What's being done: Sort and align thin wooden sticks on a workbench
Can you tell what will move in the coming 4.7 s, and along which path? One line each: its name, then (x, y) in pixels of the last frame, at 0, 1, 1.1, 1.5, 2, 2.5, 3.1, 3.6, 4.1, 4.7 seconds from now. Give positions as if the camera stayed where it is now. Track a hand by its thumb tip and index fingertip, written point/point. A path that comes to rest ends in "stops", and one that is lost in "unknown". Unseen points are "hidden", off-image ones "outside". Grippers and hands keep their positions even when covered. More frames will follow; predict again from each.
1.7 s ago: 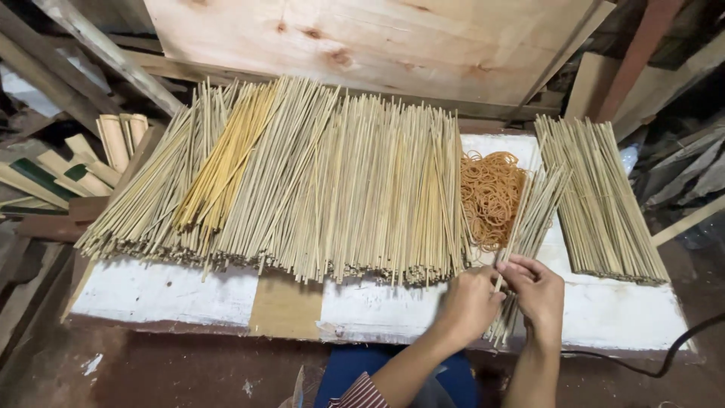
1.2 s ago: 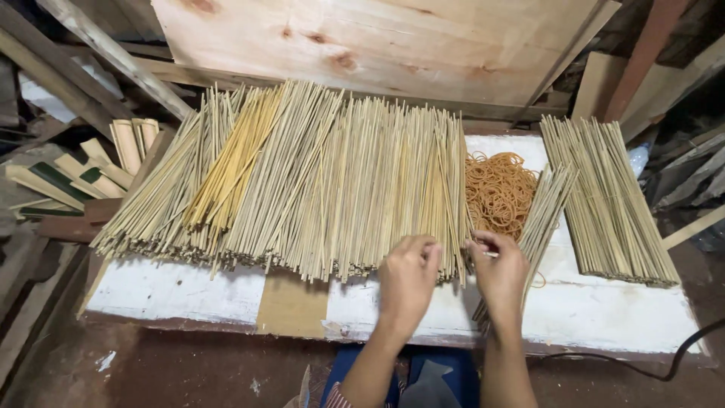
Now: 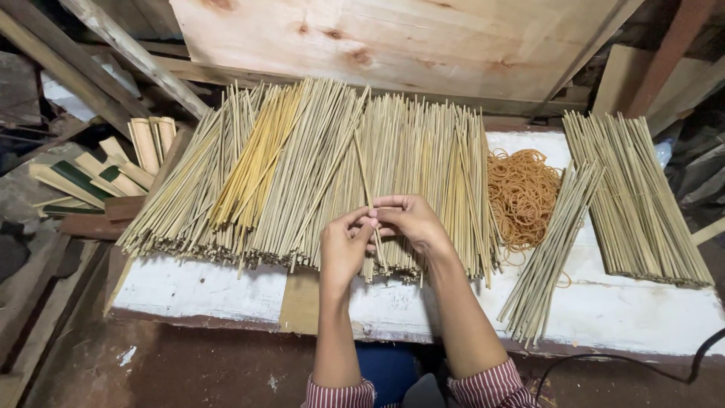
thin bamboo stick pair: (368, 198) (537, 245) (548, 248) hidden hidden hidden hidden hidden hidden hidden
thin bamboo stick pair: hidden hidden hidden hidden hidden (353, 204) (416, 194) (484, 181) (552, 248) hidden
left hand: (375, 226)/(368, 211) (529, 300)/(531, 275) (534, 307)/(544, 289) (448, 245)/(449, 234) (301, 230)/(301, 216) (314, 231)/(314, 225) (359, 203)/(358, 194) (410, 206)/(410, 200) (534, 299)/(535, 291) (297, 209)/(299, 199)
right hand: (370, 216)/(369, 204) (527, 277)/(532, 264) (539, 282)/(542, 274) (488, 248)/(493, 239) (305, 216)/(315, 206) (348, 224)/(355, 208) (424, 231)/(429, 210) (471, 235)/(487, 214) (532, 281)/(543, 272) (327, 218)/(320, 211)

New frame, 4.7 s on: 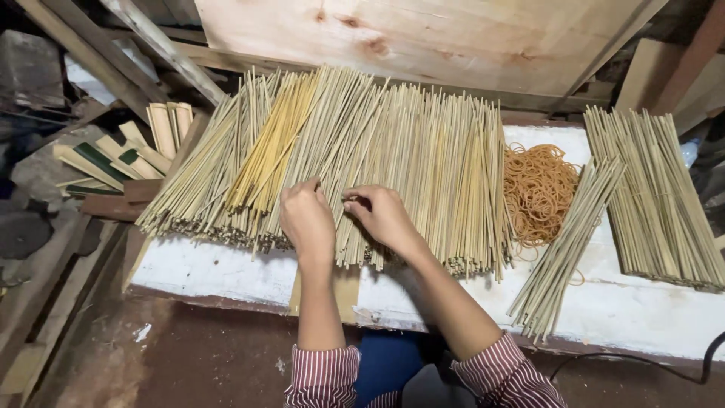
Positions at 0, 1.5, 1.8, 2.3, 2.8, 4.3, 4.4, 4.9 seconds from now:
thin bamboo stick pair: hidden (431, 164) (578, 219) hidden hidden hidden hidden hidden
thin bamboo stick pair: hidden hidden hidden hidden (329, 172) (567, 243) hidden hidden
left hand: (317, 195)/(320, 185) (416, 241)/(419, 226) (543, 296)/(545, 281) (498, 269)/(499, 259) (309, 216)/(305, 209) (542, 297)/(543, 272) (521, 277)/(526, 260) (316, 212)/(313, 200)
right hand: (348, 205)/(342, 198) (416, 219)/(417, 207) (545, 271)/(556, 261) (515, 253)/(528, 245) (311, 206)/(318, 213) (549, 277)/(550, 267) (536, 264)/(545, 253) (331, 210)/(325, 199)

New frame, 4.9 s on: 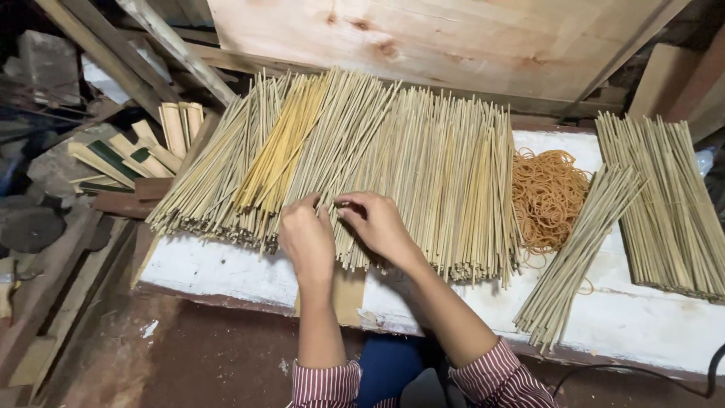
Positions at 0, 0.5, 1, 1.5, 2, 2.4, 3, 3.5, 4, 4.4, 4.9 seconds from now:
thin bamboo stick pair: hidden hidden (375, 140) (587, 247) hidden hidden hidden hidden hidden hidden hidden
thin bamboo stick pair: hidden hidden hidden hidden hidden hidden (377, 171) (415, 163) (546, 182) (587, 251) hidden
left hand: (325, 214)/(321, 202) (319, 211)/(320, 211) (373, 228)/(372, 216) (540, 312)/(556, 293) (421, 235)/(419, 224) (357, 228)/(351, 217) (375, 225)/(375, 214) (354, 190)/(342, 176) (525, 271)/(527, 259) (563, 310)/(562, 288) (351, 231)/(344, 218)
right hand: (340, 213)/(334, 202) (354, 213)/(353, 208) (375, 214)/(371, 199) (563, 299)/(561, 298) (476, 247)/(479, 238) (372, 219)/(378, 210) (373, 200)/(375, 193) (405, 196)/(412, 189) (512, 254)/(522, 242) (564, 291)/(574, 283) (389, 215)/(388, 210)

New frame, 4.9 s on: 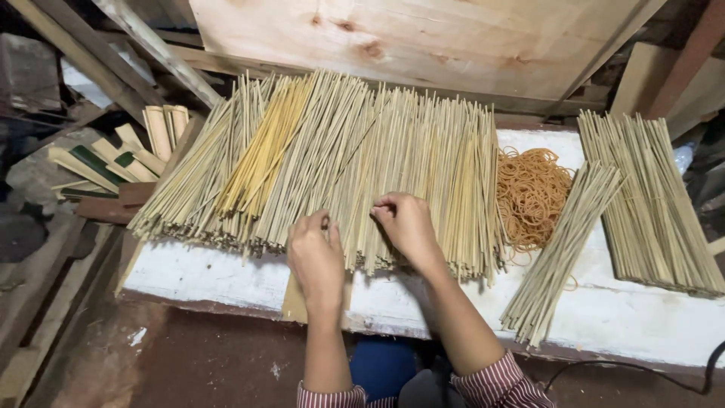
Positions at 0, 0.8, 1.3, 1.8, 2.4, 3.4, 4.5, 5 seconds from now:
thin bamboo stick pair: hidden hidden (357, 166) (353, 175) (520, 157) hidden hidden hidden
thin bamboo stick pair: hidden hidden hidden hidden hidden hidden (365, 164) (473, 160)
left hand: (335, 230)/(328, 218) (324, 223)/(323, 219) (318, 219)/(317, 219) (335, 222)/(338, 220) (491, 264)/(487, 248) (324, 233)/(322, 224) (336, 202)/(337, 193) (429, 237)/(430, 224)
right hand: (373, 214)/(372, 208) (333, 213)/(342, 217) (349, 204)/(345, 198) (344, 204)/(343, 200) (486, 234)/(492, 217) (399, 246)/(400, 236) (360, 202)/(368, 188) (445, 236)/(465, 218)

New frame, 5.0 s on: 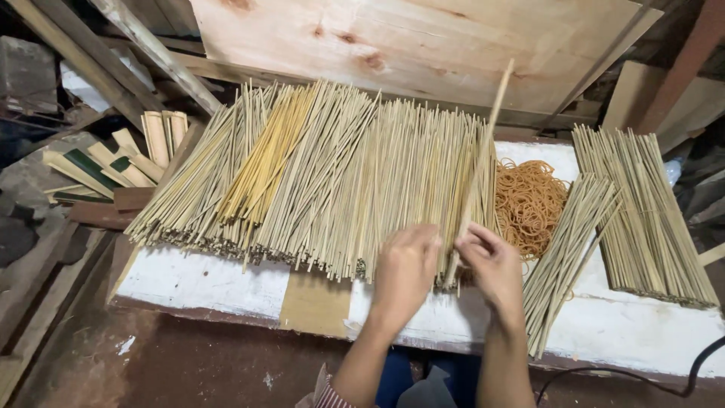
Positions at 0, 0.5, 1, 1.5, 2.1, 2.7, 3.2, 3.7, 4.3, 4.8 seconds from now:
thin bamboo stick pair: (480, 170) (561, 258) hidden hidden hidden hidden hidden hidden hidden hidden
thin bamboo stick: hidden (448, 166) (440, 159) (420, 193) (385, 204) (550, 214) hidden hidden hidden hidden
thin bamboo stick pair: hidden hidden hidden hidden hidden hidden hidden hidden (409, 167) (564, 252)
left hand: (439, 245)/(439, 232) (537, 308)/(535, 288) (446, 233)/(449, 223) (334, 229)/(333, 221) (391, 258)/(390, 237) (516, 302)/(525, 286) (497, 285)/(495, 273) (361, 244)/(358, 236) (394, 246)/(393, 241) (535, 314)/(528, 326)
right hand: (453, 244)/(471, 227) (544, 298)/(553, 288) (495, 205)/(495, 191) (436, 226)/(429, 220) (385, 233)/(385, 220) (524, 269)/(534, 257) (520, 265)/(531, 251) (367, 239)/(377, 219) (395, 212)/(398, 205) (545, 288)/(555, 280)

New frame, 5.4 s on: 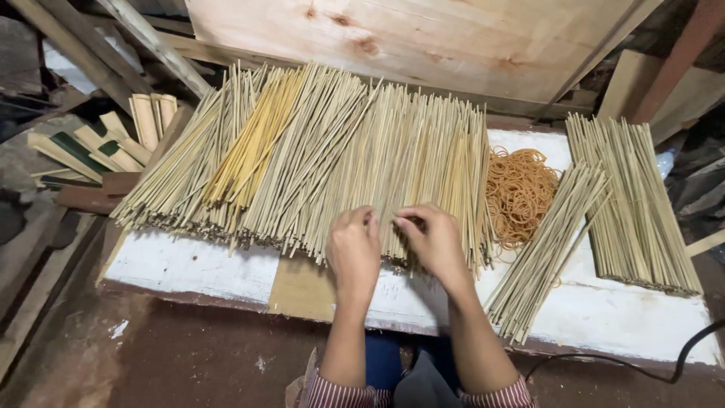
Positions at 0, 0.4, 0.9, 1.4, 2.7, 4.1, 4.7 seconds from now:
thin bamboo stick pair: hidden hidden (373, 182) (440, 171) hidden hidden hidden
left hand: (372, 223)/(373, 214) (363, 221)/(355, 224) (361, 209)/(366, 205) (369, 205)/(365, 190) (358, 223)/(352, 213) (486, 281)/(483, 289) (479, 272)/(484, 269)
right hand: (397, 223)/(395, 216) (365, 212)/(364, 212) (376, 202)/(375, 203) (423, 226)/(424, 223) (363, 211)/(376, 202) (485, 253)/(494, 239) (501, 257)/(515, 247)

